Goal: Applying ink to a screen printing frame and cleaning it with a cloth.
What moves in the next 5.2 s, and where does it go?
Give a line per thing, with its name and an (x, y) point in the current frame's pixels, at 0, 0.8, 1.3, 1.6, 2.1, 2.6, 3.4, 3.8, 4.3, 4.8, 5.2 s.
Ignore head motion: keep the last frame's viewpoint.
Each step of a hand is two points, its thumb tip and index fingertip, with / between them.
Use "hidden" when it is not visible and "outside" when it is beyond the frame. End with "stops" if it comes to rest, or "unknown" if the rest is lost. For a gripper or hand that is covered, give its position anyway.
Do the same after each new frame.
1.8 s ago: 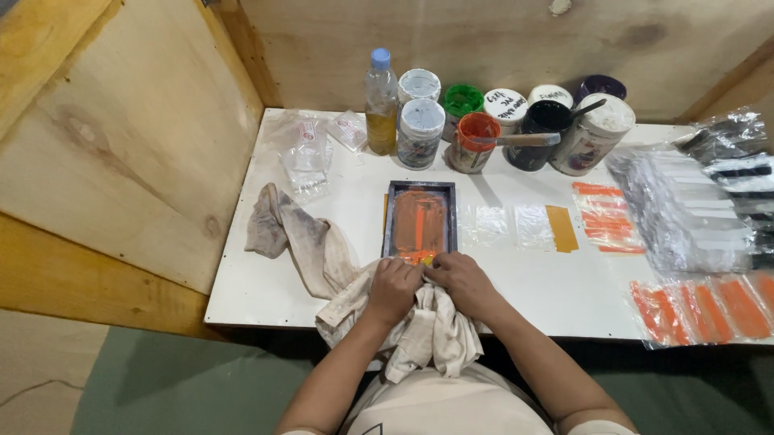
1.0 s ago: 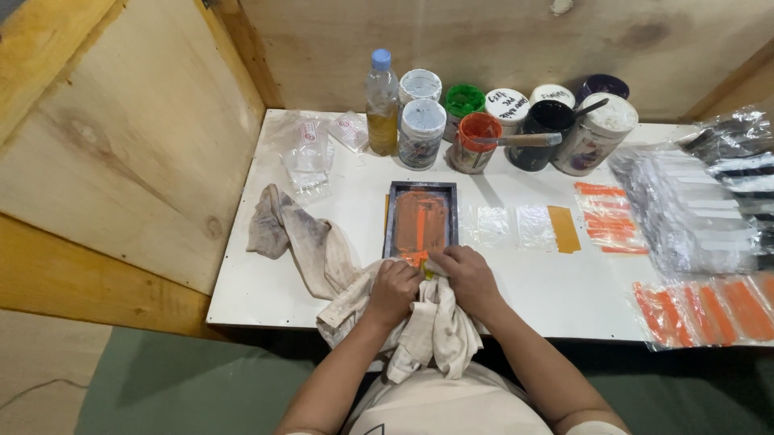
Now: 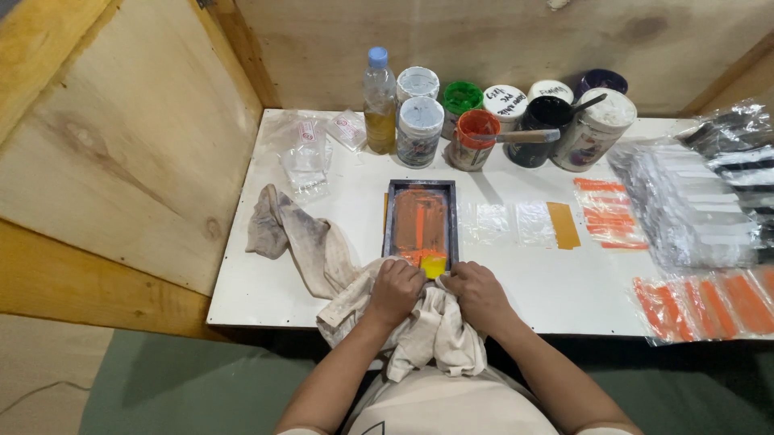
beige checked cloth: (383, 308) (354, 314) (239, 201) (241, 225) (257, 225) stops
small yellow squeegee: (433, 266) (433, 266) (433, 266) (433, 266) (427, 267) (432, 251) (427, 206) (427, 204) (420, 235) (429, 202) (424, 217)
left hand: (427, 273)/(420, 278) (380, 286)/(367, 255) (236, 160)/(234, 163) (294, 218)/(298, 199) (403, 264)/(392, 222) (403, 276)/(393, 218) stops
right hand: (450, 287)/(442, 287) (387, 280)/(381, 263) (445, 231)/(444, 218) (443, 251)/(440, 237) (438, 279)/(430, 269) (438, 253)/(433, 247) (433, 203)/(426, 193) (433, 201)/(426, 189) (422, 229)/(415, 220) (432, 197)/(429, 188) (430, 211)/(424, 202)

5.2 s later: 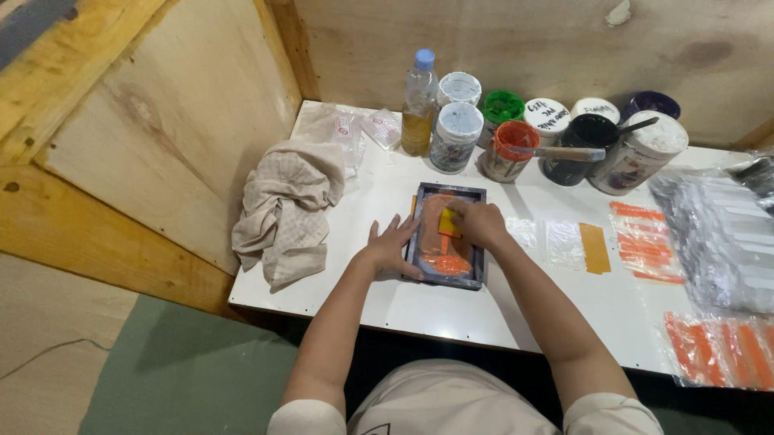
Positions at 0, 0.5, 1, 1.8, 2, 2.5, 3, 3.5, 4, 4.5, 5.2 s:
small yellow squeegee: (450, 222) (453, 207) (452, 205) (446, 213) (442, 227) (456, 201) (449, 204) (443, 226) (458, 200) (455, 202) (447, 220)
left hand: (427, 281)/(418, 220) (426, 281)/(418, 220) (422, 212)/(420, 199) (413, 205)/(418, 191) stops
right hand: (456, 217)/(450, 208) (460, 202)/(456, 193) (458, 201)/(453, 190) (451, 209)/(444, 198) (444, 222)/(436, 211) (459, 198)/(456, 186) (453, 199)/(450, 188) (445, 221)/(439, 210) (463, 198)/(461, 186) (461, 199)/(459, 188) (452, 215)/(445, 202)

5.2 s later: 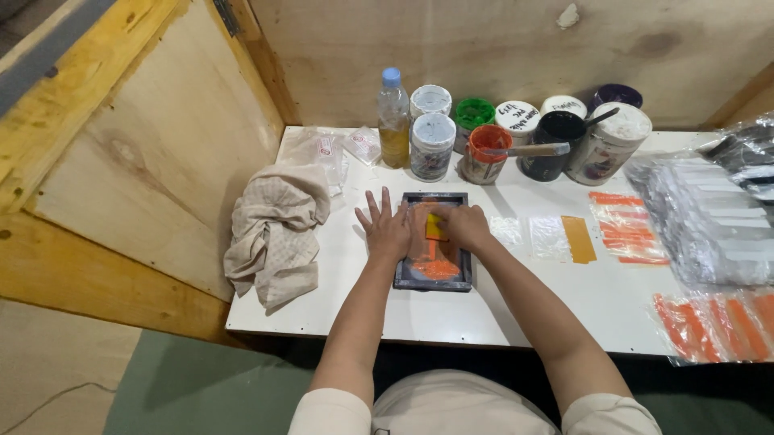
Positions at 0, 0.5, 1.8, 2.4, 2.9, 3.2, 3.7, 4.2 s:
small yellow squeegee: (437, 227) (442, 212) (433, 228) (434, 230) (435, 224) (437, 221) (436, 219) (436, 211)
right hand: (441, 222)/(433, 210) (447, 211)/(443, 199) (436, 224)/(430, 211) (435, 225)/(431, 215) (440, 218)/(431, 205) (441, 214)/(432, 203) (442, 212)/(434, 202) (443, 207)/(436, 197)

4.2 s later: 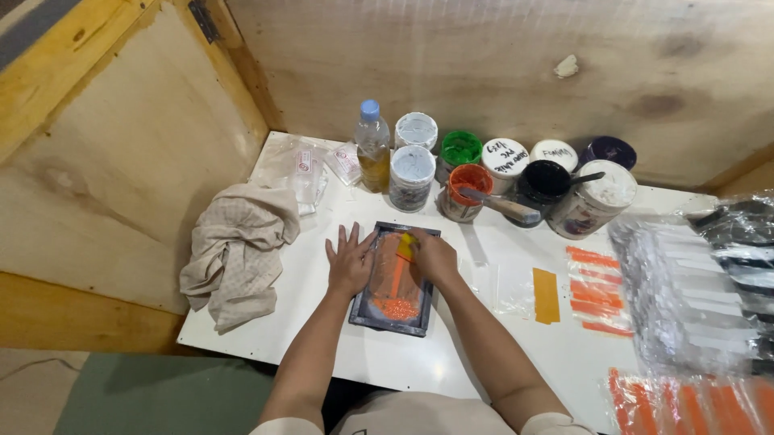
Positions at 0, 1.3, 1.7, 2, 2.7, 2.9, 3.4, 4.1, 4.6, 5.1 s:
small yellow squeegee: (408, 248) (412, 245) (404, 260) (399, 283) (412, 243) (406, 253) (407, 251) (407, 256) (400, 280) (410, 242)
right hand: (415, 245)/(410, 233) (416, 241)/(413, 230) (408, 255)/(401, 241) (402, 279)/(395, 267) (417, 240)/(413, 227) (409, 246)/(404, 234) (413, 247)/(411, 233) (410, 251)/(406, 240) (402, 276)/(398, 264) (414, 239)/(410, 228)

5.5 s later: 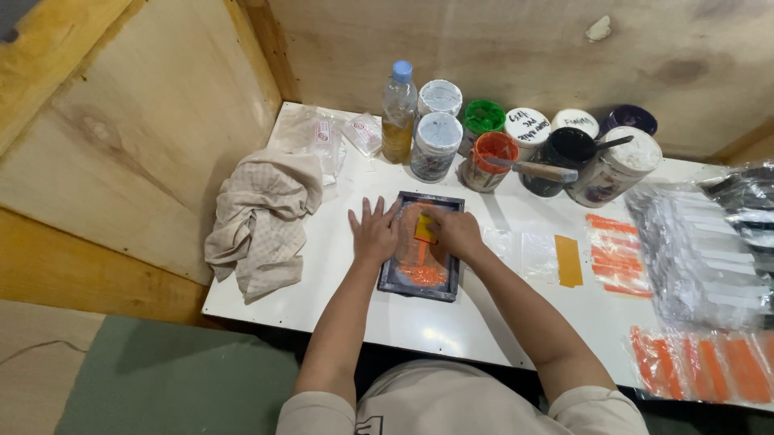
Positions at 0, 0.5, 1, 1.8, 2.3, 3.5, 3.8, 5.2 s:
small yellow squeegee: (426, 230) (419, 249) (436, 212) (421, 249) (424, 239) (422, 254) (434, 219) (433, 226)
right hand: (431, 225)/(425, 212) (425, 244)/(417, 234) (442, 207)/(438, 195) (424, 244)/(417, 235) (429, 236)/(424, 222) (427, 246)/(421, 236) (441, 212)/(436, 202) (439, 219)/(435, 210)

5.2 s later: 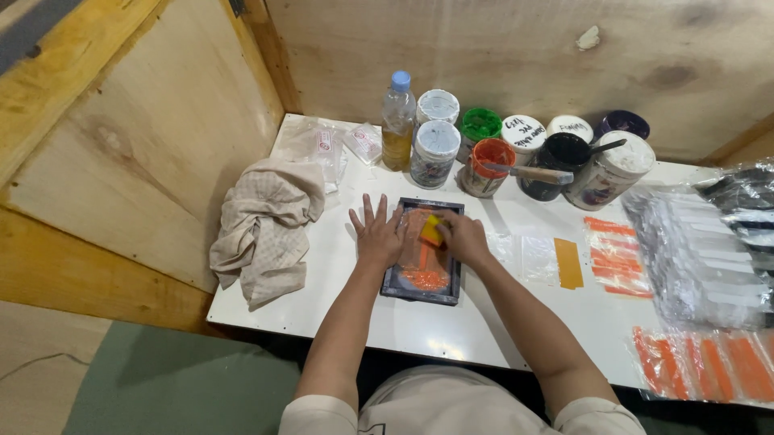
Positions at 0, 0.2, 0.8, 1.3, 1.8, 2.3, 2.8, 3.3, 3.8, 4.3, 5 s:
small yellow squeegee: (432, 231) (441, 216) (432, 224) (426, 248) (421, 255) (424, 248) (435, 216) (428, 227) (420, 252) (420, 256) (434, 219)
right hand: (438, 224)/(433, 215) (445, 211)/(443, 200) (437, 217)/(435, 209) (429, 246)/(426, 232) (425, 250)/(418, 241) (430, 244)/(423, 233) (442, 209)/(437, 199) (432, 219)/(427, 210) (421, 249)/(417, 238) (422, 251)/(416, 241) (440, 213)/(436, 203)

